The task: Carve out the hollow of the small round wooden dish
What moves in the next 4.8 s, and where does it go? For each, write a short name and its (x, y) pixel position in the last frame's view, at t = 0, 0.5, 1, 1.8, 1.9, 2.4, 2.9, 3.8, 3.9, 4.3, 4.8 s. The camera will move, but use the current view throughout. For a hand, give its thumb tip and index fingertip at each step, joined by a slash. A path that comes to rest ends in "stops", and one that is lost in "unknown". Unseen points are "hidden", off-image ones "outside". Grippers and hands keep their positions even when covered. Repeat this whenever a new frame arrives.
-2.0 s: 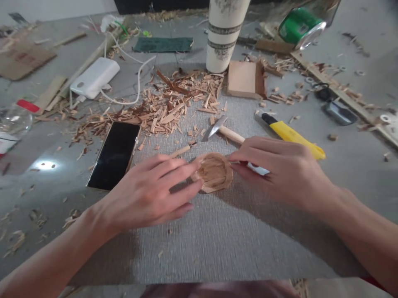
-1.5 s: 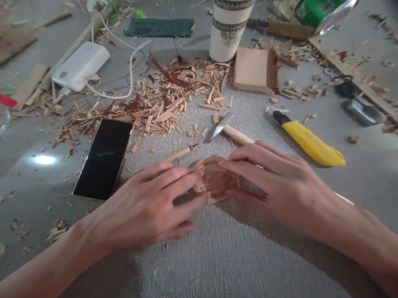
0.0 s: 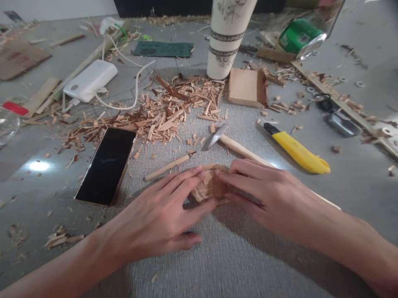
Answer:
small wooden-handled carving chisel: (170, 166) (170, 166) (170, 166) (170, 166) (170, 166) (166, 169) (165, 164) (249, 174) (249, 174) (254, 168) hidden
left hand: (203, 238)/(218, 200) (201, 234)/(217, 200) (199, 232)/(221, 200) (200, 215)/(220, 199) (200, 215)/(221, 200) (201, 215)/(223, 200) (202, 216)/(223, 201) (205, 215)/(217, 196) (205, 213)/(216, 195) (196, 204)/(204, 194) (194, 198)/(193, 195)
right hand: (228, 191)/(218, 189) (230, 190)/(221, 192) (231, 186)/(221, 189) (201, 147)/(195, 152) (192, 151)/(194, 156) (186, 152)/(191, 156) (185, 150)/(186, 154) (229, 172)/(234, 174) (228, 175)/(234, 176) (243, 161)/(231, 152) (216, 176)/(205, 176)

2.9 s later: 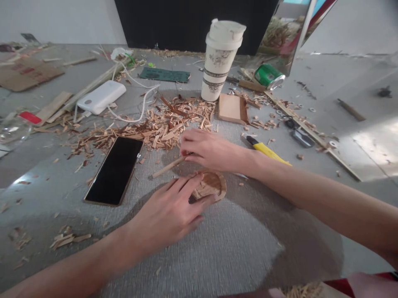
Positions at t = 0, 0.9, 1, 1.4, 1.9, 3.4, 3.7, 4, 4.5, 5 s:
small round wooden dish: (207, 186) (209, 188) (209, 188) (209, 187) (207, 189) (206, 192) (206, 194) (207, 194) stops
small wooden-handled carving chisel: (170, 166) (236, 175) (236, 175) (239, 170) hidden hidden hidden hidden (226, 178) (231, 180)
left hand: (199, 213)/(217, 197) (203, 209)/(213, 193) (203, 208)/(211, 192) (196, 199)/(202, 191) (194, 194)/(193, 193) (199, 197)/(191, 195) (198, 198)/(193, 195) (199, 199)/(194, 194) (205, 217)/(200, 203) (202, 213)/(199, 202)
right hand: (185, 156)/(186, 159) (221, 174)/(225, 175) (220, 176)/(225, 177) (232, 164)/(222, 158) (211, 177)/(202, 177) (203, 186)/(208, 190) (206, 183)/(218, 192) (208, 182)/(212, 189) (214, 184)/(209, 189) (218, 178)/(217, 182)

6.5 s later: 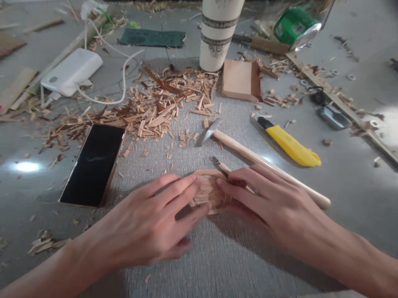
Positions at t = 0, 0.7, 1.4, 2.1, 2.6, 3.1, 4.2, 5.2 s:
small round wooden dish: (210, 192) (209, 191) (209, 191) (212, 189) (211, 187) (211, 187) (211, 187) (208, 184)
yellow utility knife: (288, 143) (288, 143) (288, 143) (288, 143) (281, 138) (293, 126) (279, 193) (272, 182)
left hand: (194, 236)/(205, 205) (199, 242)/(208, 208) (202, 242)/(209, 211) (207, 232)/(213, 205) (199, 232)/(209, 218) (211, 226)/(218, 197) (212, 212)/(218, 190) unknown
right hand: (230, 202)/(223, 194) (224, 204)/(219, 190) (222, 208)/(220, 193) (237, 191)/(226, 173) (265, 140)/(266, 127) (278, 128)/(276, 115) (260, 190)/(253, 192) (246, 178)/(243, 174)

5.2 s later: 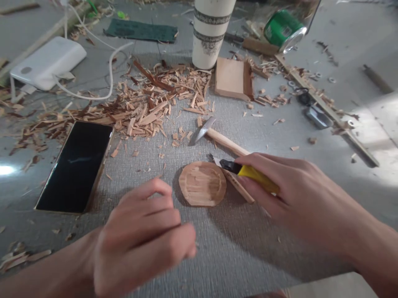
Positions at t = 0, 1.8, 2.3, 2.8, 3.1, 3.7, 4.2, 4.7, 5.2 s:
small round wooden dish: (202, 184) (205, 188) (215, 244) (196, 215) (196, 215) (197, 216) (198, 217) (200, 220) (201, 221)
yellow utility knife: (264, 180) (275, 200) (288, 233) (276, 187) (220, 200) (216, 198) (216, 198) (218, 205) (256, 203)
right hand: (240, 176)/(236, 173) (226, 173)/(232, 156) (222, 212)/(210, 179) (238, 191)/(244, 193) (218, 207)/(221, 207) (217, 207)/(223, 210) (217, 209)/(225, 215) (222, 219)/(227, 231) (233, 216)/(227, 228)

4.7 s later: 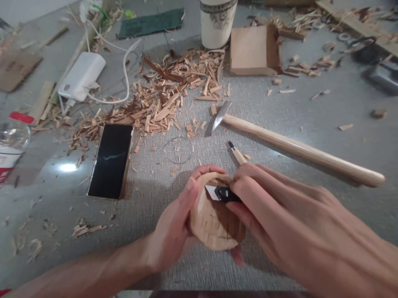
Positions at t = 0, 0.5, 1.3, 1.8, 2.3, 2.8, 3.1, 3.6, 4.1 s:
small round wooden dish: (217, 211) (218, 212) (219, 215) (220, 215) (219, 213) (219, 214) (218, 213) (213, 223) (213, 189)
yellow utility knife: (236, 196) (282, 196) (233, 199) (231, 198) (228, 195) (281, 193) (238, 194) (267, 191) (235, 173)
left hand: (194, 174)/(223, 175) (194, 173)/(222, 176) (196, 176)/(225, 177) (196, 179)/(223, 178) (188, 177)/(220, 176) (190, 176)/(223, 175) (190, 171)/(228, 179) (191, 165)/(220, 177) (167, 160)/(172, 156)
right hand: (241, 211)/(247, 223) (254, 209)/(247, 220) (240, 220)/(247, 232) (241, 214)/(242, 227) (248, 207)/(239, 217) (246, 204)/(242, 216) (244, 200)/(246, 209) (227, 250)/(226, 197) (221, 207)/(215, 170)

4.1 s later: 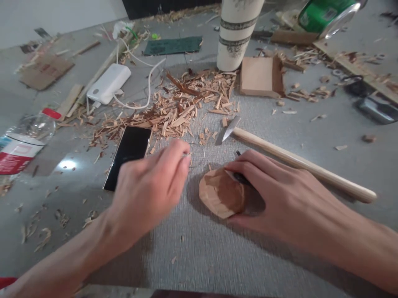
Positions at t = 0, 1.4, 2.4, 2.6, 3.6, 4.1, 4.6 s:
small round wooden dish: (222, 193) (226, 188) (230, 189) (229, 191) (224, 186) stops
yellow utility knife: (244, 180) (299, 143) stops
thin wire loop: (192, 156) hidden (200, 170) (201, 174) hidden hidden hidden
left hand: (187, 162)/(190, 159) (214, 174)/(208, 188) (196, 153)/(192, 160) (199, 155)/(194, 164) (210, 169)/(208, 181) (207, 170)/(210, 181) (208, 171)/(209, 184)
right hand: (229, 210)/(226, 175) (247, 182)/(244, 186) (233, 215)/(240, 143) (232, 215)/(237, 147) (227, 197)/(229, 178) (228, 196)/(230, 180) (226, 201)/(230, 184)

